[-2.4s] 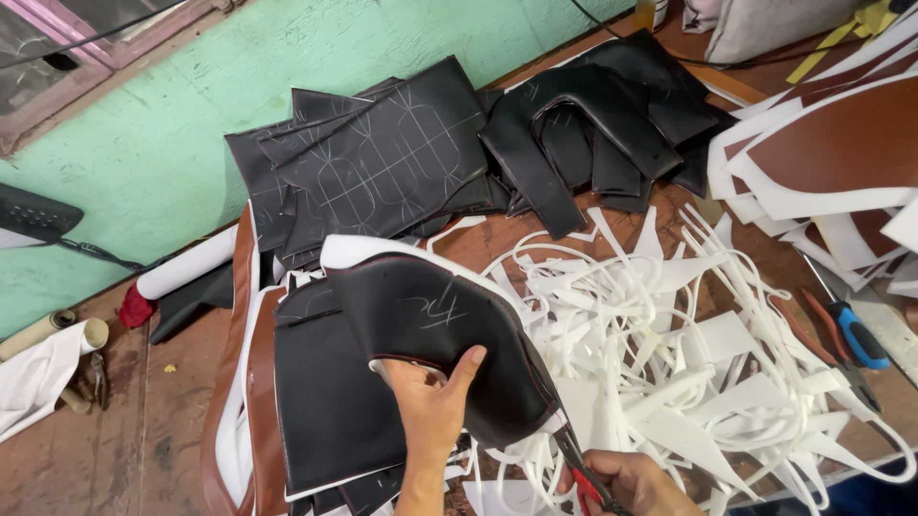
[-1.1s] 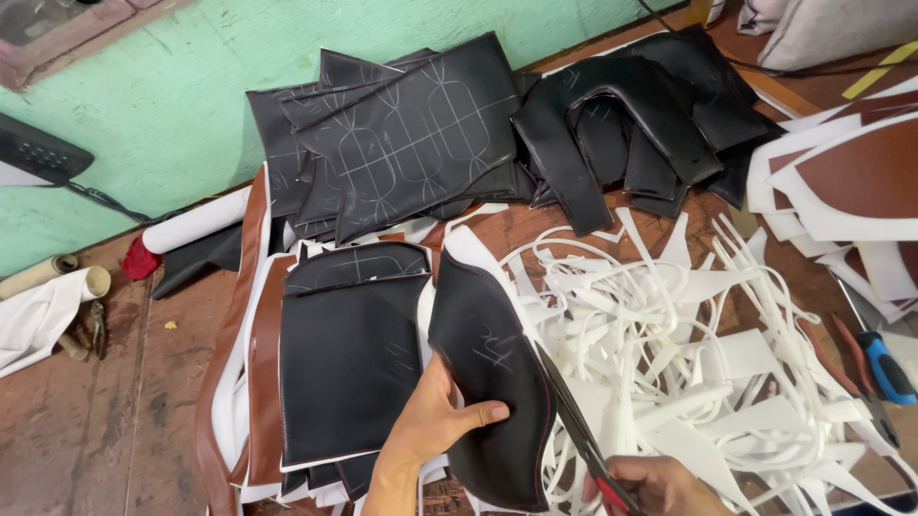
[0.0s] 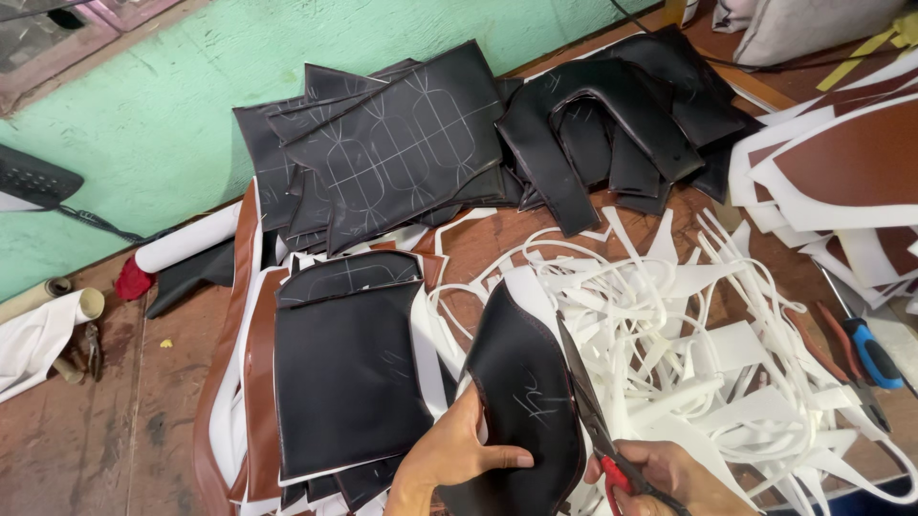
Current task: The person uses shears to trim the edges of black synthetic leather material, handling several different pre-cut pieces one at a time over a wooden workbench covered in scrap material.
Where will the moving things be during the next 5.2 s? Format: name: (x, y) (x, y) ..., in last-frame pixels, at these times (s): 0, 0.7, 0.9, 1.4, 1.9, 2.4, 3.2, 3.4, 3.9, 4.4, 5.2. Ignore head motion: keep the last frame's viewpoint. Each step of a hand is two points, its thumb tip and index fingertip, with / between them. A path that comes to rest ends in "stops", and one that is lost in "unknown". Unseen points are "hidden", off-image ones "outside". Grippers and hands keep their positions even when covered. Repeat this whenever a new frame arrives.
black U-shaped foam-backed leather piece: (528, 401) (545, 395) (528, 369) (526, 393) (538, 396) (542, 398) (531, 402) (502, 360) (492, 361) (508, 388) (540, 400)
red and black handled shears: (598, 430) (627, 454) (619, 436) (607, 438) (618, 478) (618, 489) (609, 490) (597, 459) (606, 462) (602, 461) (603, 442)
left hand: (531, 464)/(509, 362) (507, 377)/(502, 370) (516, 385)/(507, 363) (510, 402)/(506, 404) (531, 419)/(523, 421) (538, 419)/(529, 410) (503, 356)/(486, 345) (497, 362)/(476, 315) (508, 379)/(490, 322) (525, 409)/(515, 366) (560, 467)/(552, 405)
right hand: (620, 495)/(594, 480) (643, 487)/(621, 471) (642, 492)/(626, 482) outside/(609, 495) (608, 501)/(598, 462) (601, 510)/(573, 445) (587, 511)/(575, 475) outside/(594, 512) outside outside (632, 512)/(614, 446)

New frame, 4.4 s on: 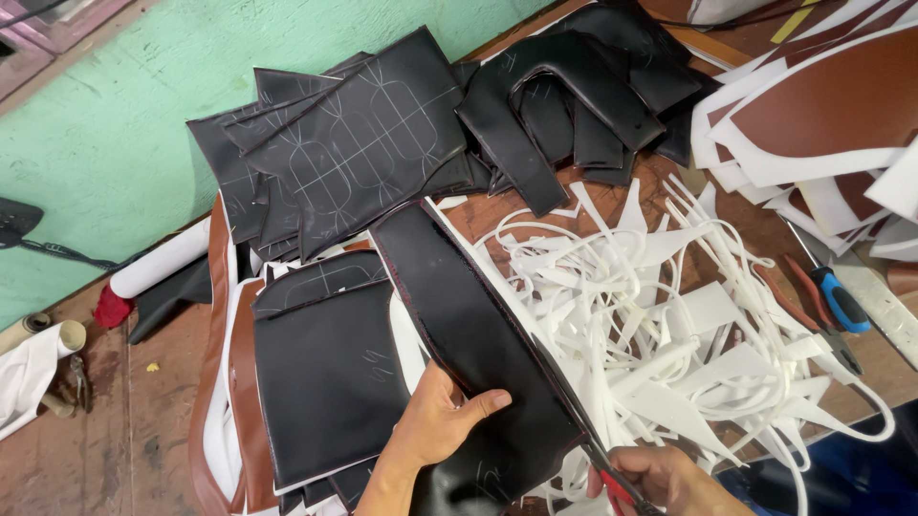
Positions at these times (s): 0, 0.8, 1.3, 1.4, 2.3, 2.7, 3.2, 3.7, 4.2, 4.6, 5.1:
black U-shaped foam-backed leather piece: (488, 376) (521, 383) (535, 396) (534, 400) (540, 405) (550, 396) (478, 353) (406, 334) (417, 371) stops
red and black handled shears: (588, 437) (589, 417) (582, 383) (578, 378) (573, 391) (591, 379) (673, 332) (633, 427) (626, 411) (597, 423) (579, 406)
left hand: (505, 395)/(493, 353) (545, 449)/(535, 387) (552, 475)/(548, 410) (555, 475)/(550, 410) (569, 485)/(579, 424) (568, 471)/(570, 399) (475, 375)/(476, 307) (458, 367)/(463, 316) (497, 371)/(515, 370) (471, 363)/(474, 352) (475, 378)/(472, 363)
right hand: outside/(593, 492) (619, 484)/(601, 420) (608, 458)/(566, 418) (606, 452)/(571, 413) (601, 465)/(557, 418) (595, 446)/(580, 417) (663, 406)/(645, 372) (627, 491)/(635, 461) (612, 470)/(627, 453) (598, 493)/(600, 470) (583, 471)/(570, 444)

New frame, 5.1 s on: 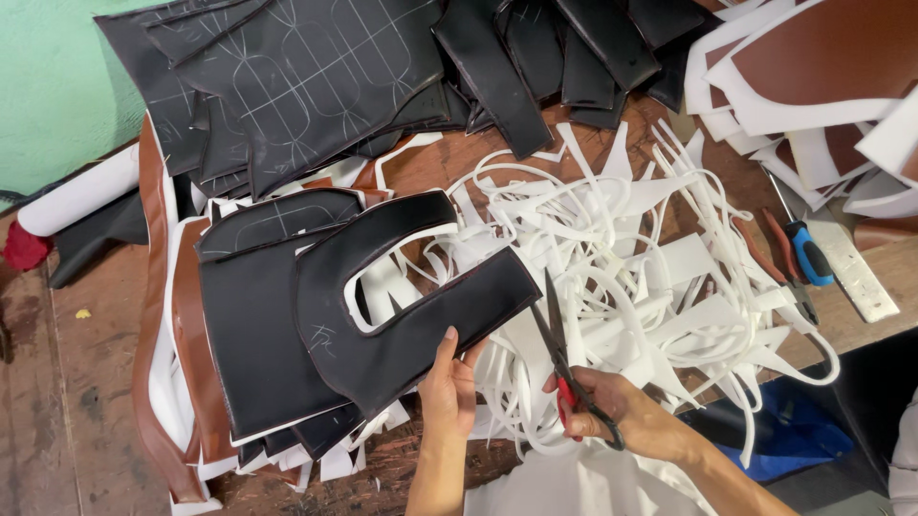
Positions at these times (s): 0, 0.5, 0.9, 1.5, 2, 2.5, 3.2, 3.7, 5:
black U-shaped foam-backed leather piece: (384, 333) (382, 338) (379, 340) (360, 364) (361, 372) (363, 384) (371, 387) (379, 393) (390, 400)
red and black handled shears: (561, 361) (562, 360) (561, 361) (569, 391) (585, 414) (571, 411) (558, 416) (555, 416) (504, 417)
left hand: (451, 332)/(447, 317) (446, 340)/(440, 323) (443, 345)/(442, 344) (425, 381)/(404, 350) (434, 409)/(423, 374) (441, 419)/(429, 382) (462, 428)/(459, 410) (468, 430)/(468, 412) (488, 437)/(493, 423)
right hand: (565, 427)/(549, 397) (573, 428)/(554, 395) (571, 430)/(559, 396) (592, 466)/(580, 429) (627, 478)/(609, 445) (622, 476)/(606, 448) (588, 464)/(586, 445) (577, 469)/(583, 444) (531, 453)/(547, 441)

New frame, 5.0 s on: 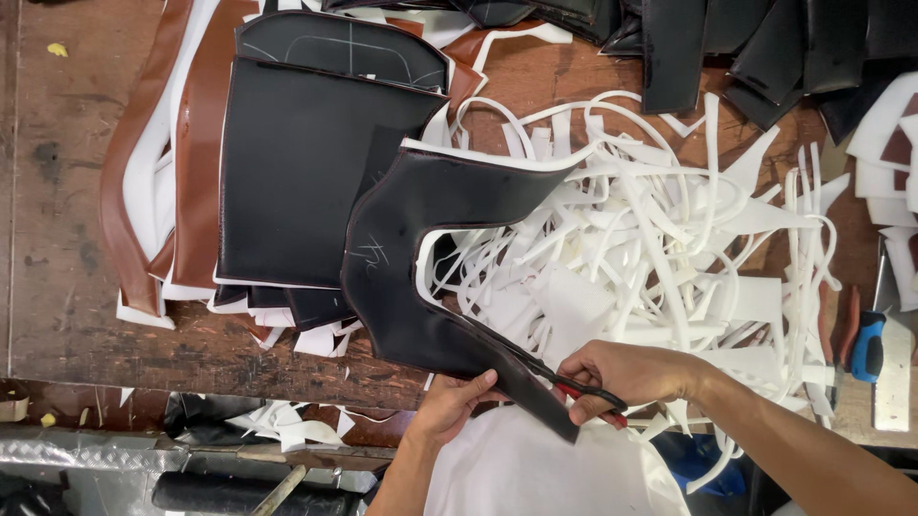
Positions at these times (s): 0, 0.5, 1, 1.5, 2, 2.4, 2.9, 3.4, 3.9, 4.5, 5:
black U-shaped foam-backed leather piece: (404, 294) (413, 298) (414, 298) (416, 297) (448, 294) (453, 289) (465, 269) (470, 262) (484, 262) (516, 285) (571, 305)
red and black handled shears: (542, 373) (540, 374) (518, 360) (512, 355) (549, 366) (533, 374) (526, 367) (519, 360) (525, 356) (571, 294) (603, 396)
left hand: (494, 373)/(501, 360) (501, 381)/(510, 370) (495, 390)/(505, 378) (499, 395)/(514, 378) (419, 340)/(416, 329) (447, 313)/(435, 297) (463, 315)/(458, 301) (474, 316)/(476, 306) (489, 322)/(499, 321) (468, 284)/(477, 264) (513, 314)/(512, 337)
right hand: (569, 426)/(574, 413) (557, 423)/(568, 411) (538, 399)/(532, 391) (530, 384)/(522, 384) (583, 396)/(564, 400) (564, 416)/(555, 420) (528, 414)/(525, 409) (517, 405)/(511, 401) (514, 389)/(515, 391) (578, 377)/(564, 369) (601, 393)/(584, 391)

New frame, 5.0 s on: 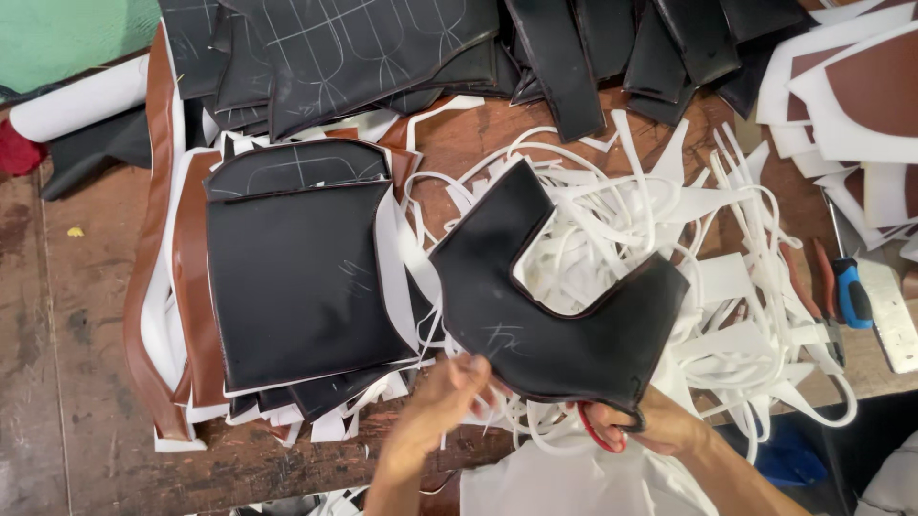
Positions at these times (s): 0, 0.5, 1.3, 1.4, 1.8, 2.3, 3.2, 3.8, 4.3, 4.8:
black U-shaped foam-backed leather piece: (545, 337) (557, 369) (547, 388) (544, 388) (557, 391) (567, 367) (579, 374) (594, 402) (610, 425) (624, 427)
red and black handled shears: (600, 419) (640, 469) (642, 483) (642, 483) (621, 470) (599, 459) (585, 461) (548, 358) (561, 357) (563, 337)
left hand: (492, 358)/(501, 380) (503, 270)/(499, 253) (467, 300)/(458, 269) (465, 299)/(457, 267) (480, 309)/(473, 276) (483, 309)/(467, 279) (494, 328)/(488, 302) (514, 353)/(512, 328) (530, 372)/(532, 346) (536, 384)/(544, 359)
right hand: (593, 416)/(582, 417) (605, 462)/(619, 463) (598, 480)/(618, 475) (600, 479)/(624, 476) (615, 470)/(611, 468) (561, 446)/(579, 458) (576, 450)/(579, 453) (587, 423)/(584, 426) (552, 374)/(545, 377) (551, 343)/(556, 355)

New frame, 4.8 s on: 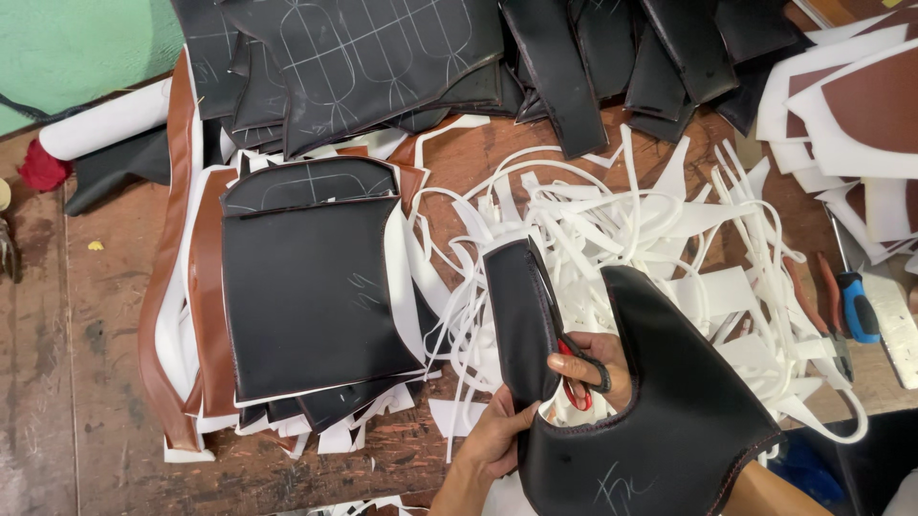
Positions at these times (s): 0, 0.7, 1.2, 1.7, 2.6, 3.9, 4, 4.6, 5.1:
black U-shaped foam-backed leather piece: (631, 441) (639, 443) (651, 441) (512, 374) (409, 336) (423, 317) (426, 303) (407, 296) (368, 227)
red and black handled shears: (565, 351) (561, 347) (577, 325) (576, 287) (550, 356) (571, 369) (586, 361) (612, 374) (579, 395)
left hand: (540, 400)/(548, 375) (545, 404)/(559, 378) (513, 374)/(520, 341) (371, 222)/(356, 160) (411, 297)/(425, 275) (423, 276)/(418, 213) (403, 277)/(395, 254) (404, 305)/(371, 286) (404, 269)/(346, 207)
right hand: (552, 357)/(559, 370) (567, 368)/(552, 371) (562, 400)/(561, 354) (575, 362)/(590, 320) (573, 433)/(573, 365) (576, 459)/(579, 404) (575, 454)/(578, 405) (620, 456)/(611, 414) (615, 471)/(603, 405)

